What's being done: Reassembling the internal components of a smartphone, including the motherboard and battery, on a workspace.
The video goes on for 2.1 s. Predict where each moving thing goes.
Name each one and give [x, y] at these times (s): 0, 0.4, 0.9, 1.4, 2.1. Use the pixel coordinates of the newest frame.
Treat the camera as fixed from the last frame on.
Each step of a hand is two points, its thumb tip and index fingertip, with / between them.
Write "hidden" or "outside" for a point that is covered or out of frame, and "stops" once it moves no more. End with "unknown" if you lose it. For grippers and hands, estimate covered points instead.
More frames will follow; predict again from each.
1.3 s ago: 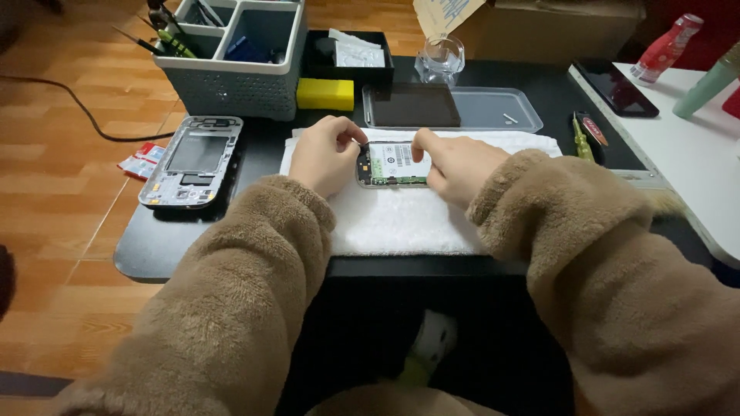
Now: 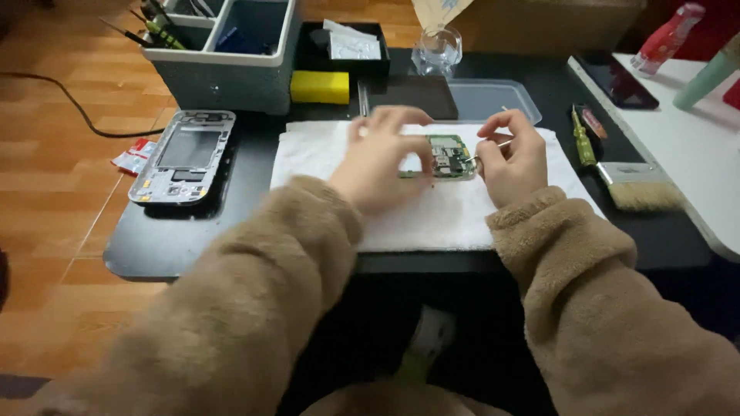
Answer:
thin metal pick tool: [495, 148] [486, 153] [437, 162] [407, 139] [389, 143]
left hand: [421, 179]/[423, 174] [435, 184]/[436, 178] [397, 105]/[387, 115] [367, 82]/[372, 91] [357, 143]/[363, 135]
right hand: [488, 148]/[483, 135] [495, 147]/[487, 134] [445, 140]/[440, 133] [412, 124]/[407, 119] [378, 140]/[377, 148]

